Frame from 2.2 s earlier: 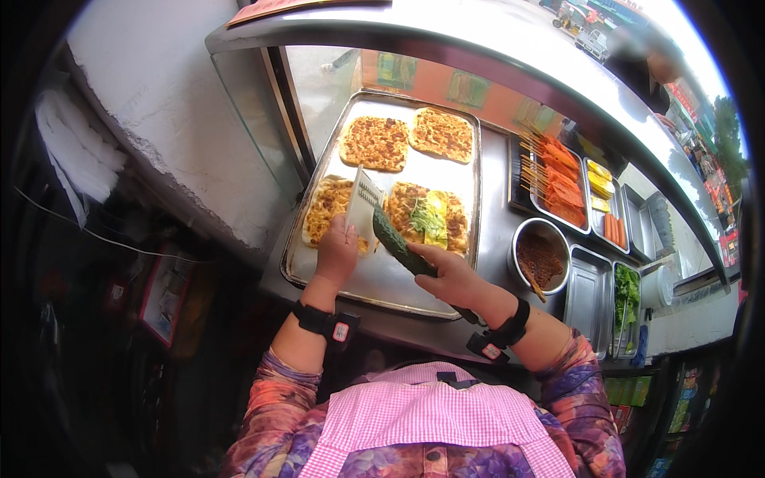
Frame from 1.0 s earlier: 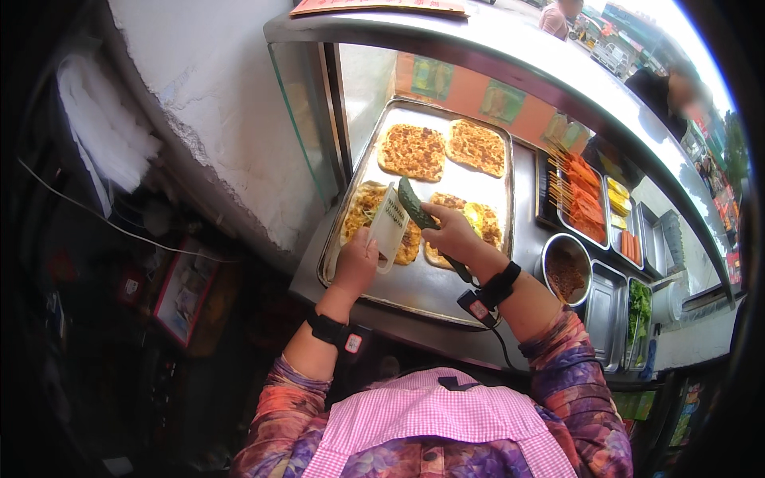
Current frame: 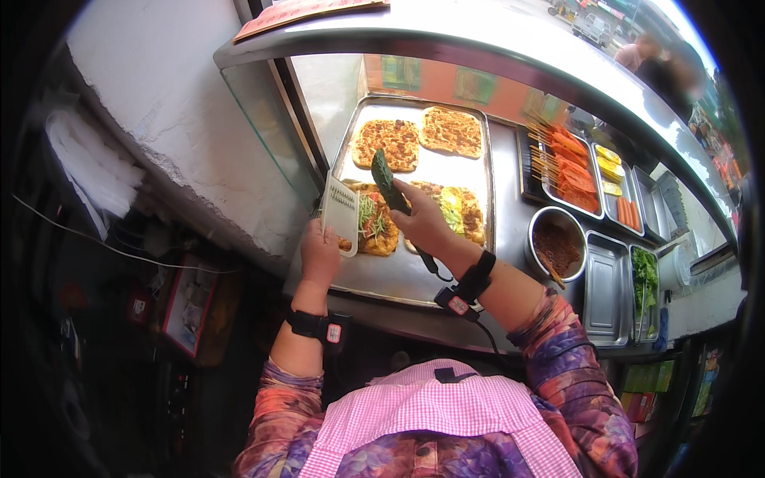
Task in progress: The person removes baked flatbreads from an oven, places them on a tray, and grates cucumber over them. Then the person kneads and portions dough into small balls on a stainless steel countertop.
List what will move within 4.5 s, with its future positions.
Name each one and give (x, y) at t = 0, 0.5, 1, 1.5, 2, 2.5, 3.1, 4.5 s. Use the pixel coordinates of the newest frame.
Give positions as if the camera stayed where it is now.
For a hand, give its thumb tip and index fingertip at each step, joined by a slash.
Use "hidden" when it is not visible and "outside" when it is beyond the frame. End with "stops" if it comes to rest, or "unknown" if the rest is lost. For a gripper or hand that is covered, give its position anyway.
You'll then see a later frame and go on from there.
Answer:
green cucumber: (398, 203) (482, 234) (605, 313) stops
white plastic grater: (341, 214) (396, 215) (580, 309) (593, 311) stops
metal tongs: hidden (639, 312) (639, 312) (639, 300) (659, 326) (656, 322) (650, 333) (680, 307)
lettuce leaf: hidden hidden hidden hidden (655, 298) (655, 298) (645, 302) (622, 298)
left hand: (335, 228)/(333, 227) (376, 228)/(379, 225) (565, 308)/(564, 306) (569, 328)/(567, 308) (537, 330)/(539, 319) (514, 332)/(518, 322) (463, 325)/(471, 318) (437, 366)/(446, 364)
right hand: (391, 217)/(391, 183) (473, 251)/(480, 212) (595, 316)/(602, 303) (622, 323)/(631, 322) (648, 349)/(645, 346) (643, 345)/(646, 336) (638, 356)/(642, 347) (562, 415)/(570, 400)

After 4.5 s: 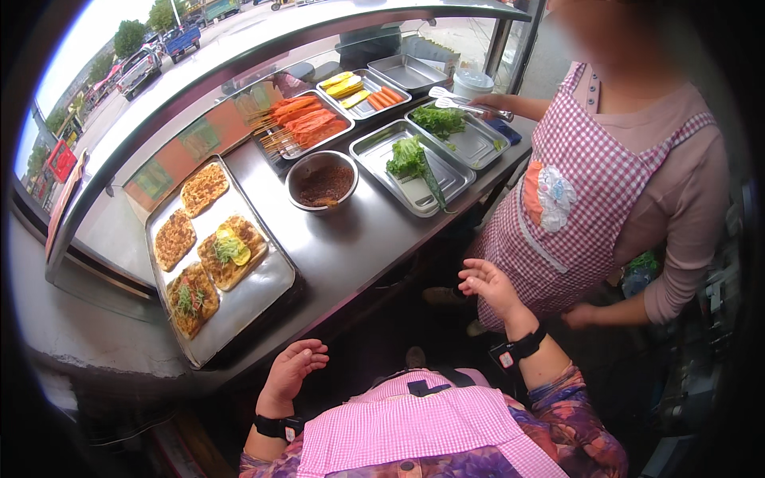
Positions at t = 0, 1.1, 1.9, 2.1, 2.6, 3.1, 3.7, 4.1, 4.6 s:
left hand: (308, 351)/(318, 343) (602, 410)/(599, 420) unknown
right hand: (470, 281)/(465, 264) outside unknown

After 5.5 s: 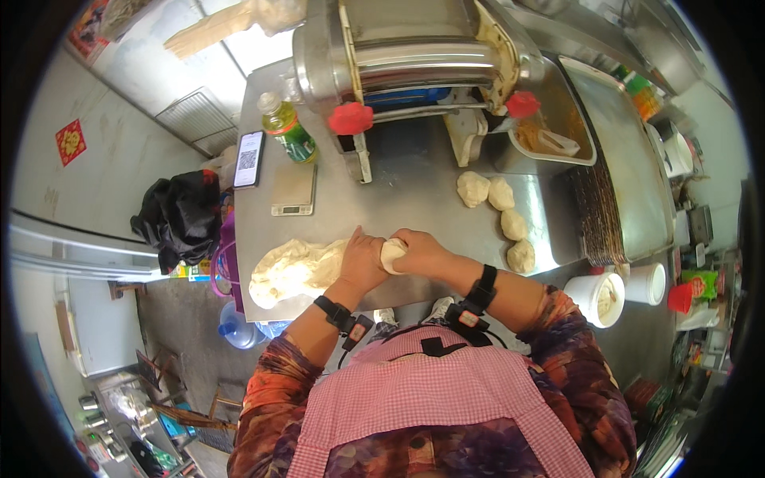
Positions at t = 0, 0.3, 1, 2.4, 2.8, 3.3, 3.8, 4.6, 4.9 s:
large long piece of dough: (313, 265) (309, 270) (251, 275) (251, 275) (251, 275) (287, 271) (313, 271) stops
small dough ball: (393, 255) (390, 253) (376, 226) (292, 186) (292, 186) (292, 186) (299, 184) (391, 233) (438, 246)
left hand: (394, 265)/(384, 243) (394, 260)/(385, 245) (352, 205)/(374, 203) (378, 239)/(378, 230) (290, 184)/(286, 179) (395, 264)/(394, 236) (300, 177)/(278, 173) (390, 228)/(393, 206) (438, 242)/(435, 234)
right hand: (391, 272)/(388, 240) (392, 270)/(383, 242) (374, 236)/(377, 192) (387, 232)/(381, 220) (401, 240)/(398, 224) (394, 253)/(398, 250) (422, 238)/(422, 229) (388, 251)/(387, 206) (442, 245)/(432, 231)

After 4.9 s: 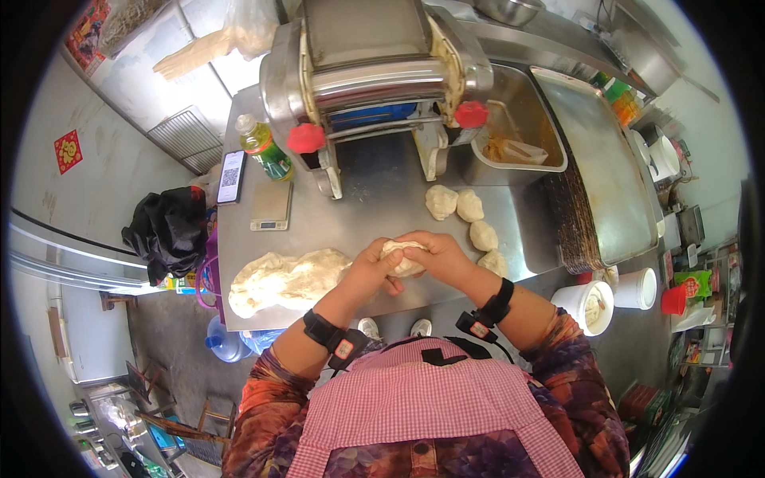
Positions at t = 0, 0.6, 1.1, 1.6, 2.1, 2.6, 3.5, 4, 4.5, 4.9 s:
large long piece of dough: (294, 280) (293, 280) (300, 285) (293, 281) (327, 287) (323, 269) (315, 272) (311, 275) (285, 274) (285, 274)
small dough ball: (404, 257) (459, 232) stops
small dough ball: hidden hidden hidden hidden hidden hidden (415, 265) (421, 280) (408, 240) (274, 197)
left hand: (401, 253)/(402, 245) (342, 297)/(321, 247) (361, 284)/(359, 264) (311, 291)/(299, 259) (314, 305)/(310, 273) (321, 289)/(310, 242) (412, 277)/(405, 256) (410, 272)/(405, 265) (385, 221)/(410, 224) (273, 192)/(261, 186)
right hand: (407, 256)/(398, 243) (461, 244)/(452, 223) (398, 287)/(390, 244) (367, 285)/(351, 265) (464, 281)/(455, 272) (440, 266)/(435, 245) (412, 276)/(409, 256) (415, 289)/(408, 274) (406, 242)/(405, 204) (416, 267)/(418, 234)

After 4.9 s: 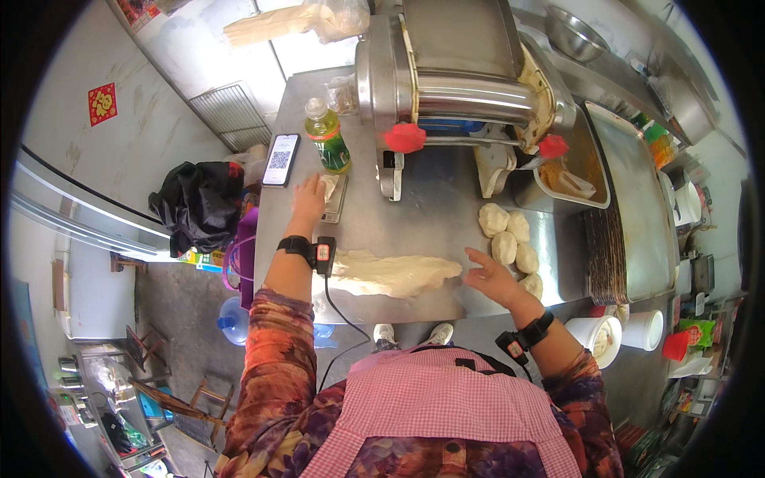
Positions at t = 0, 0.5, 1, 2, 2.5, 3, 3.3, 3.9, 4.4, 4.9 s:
large long piece of dough: (380, 272) (338, 271) (326, 272) (330, 270) (344, 275) (344, 275) (344, 275) (344, 275) (359, 274) (341, 275)
small dough ball: (327, 188) (319, 191) (319, 191) (319, 191) (332, 187) (415, 249) (439, 263) (512, 274) stops
left hand: (325, 183)/(311, 174) (444, 281)/(448, 258) (424, 240)/(425, 229) (430, 264)/(430, 243) (338, 197)/(318, 182) (414, 249)/(421, 229) (436, 248)/(450, 238) (492, 302)/(511, 279) (433, 293)/(429, 241) (420, 289)/(416, 268)
right hand: (463, 280)/(467, 248) (444, 272)/(450, 267) (449, 244)/(440, 226) (449, 257)/(451, 251) (451, 257)/(450, 248) (414, 250)/(425, 214) (439, 270)/(431, 243) (571, 255)/(568, 232) (544, 266)/(540, 248) (424, 278)/(419, 267)

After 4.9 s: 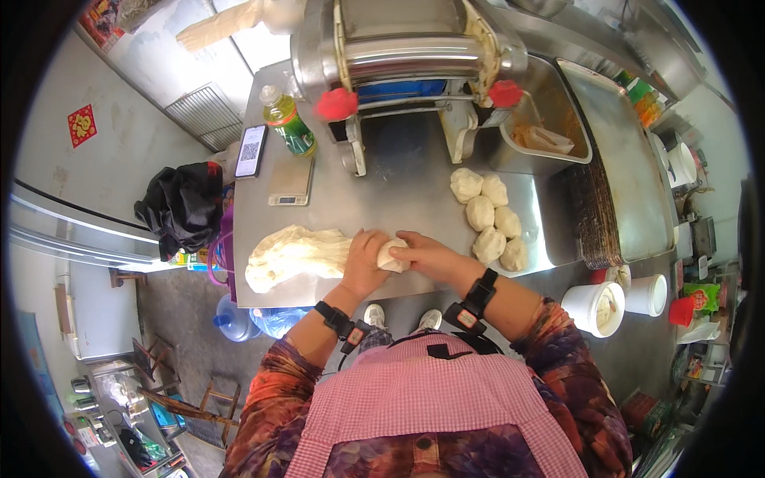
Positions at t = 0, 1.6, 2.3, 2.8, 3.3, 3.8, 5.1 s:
large long piece of dough: (311, 255) (331, 254) (305, 255) (288, 255) (327, 258) (295, 255) (295, 255)
small dough ball: (393, 255) (321, 184) (278, 179) (278, 179) (278, 179) (278, 179) (388, 226)
left hand: (396, 264)/(389, 242) (317, 173)/(318, 169) (395, 264)/(399, 249) (367, 231)/(370, 212) (345, 222)/(335, 188) (365, 229)/(369, 215) (378, 219)/(403, 216)
right hand: (396, 250)/(394, 241) (394, 235)/(410, 200) (393, 258)/(397, 254) (377, 230)/(377, 208) (388, 258)/(393, 246) (397, 229)/(404, 225) (397, 239)/(385, 210)

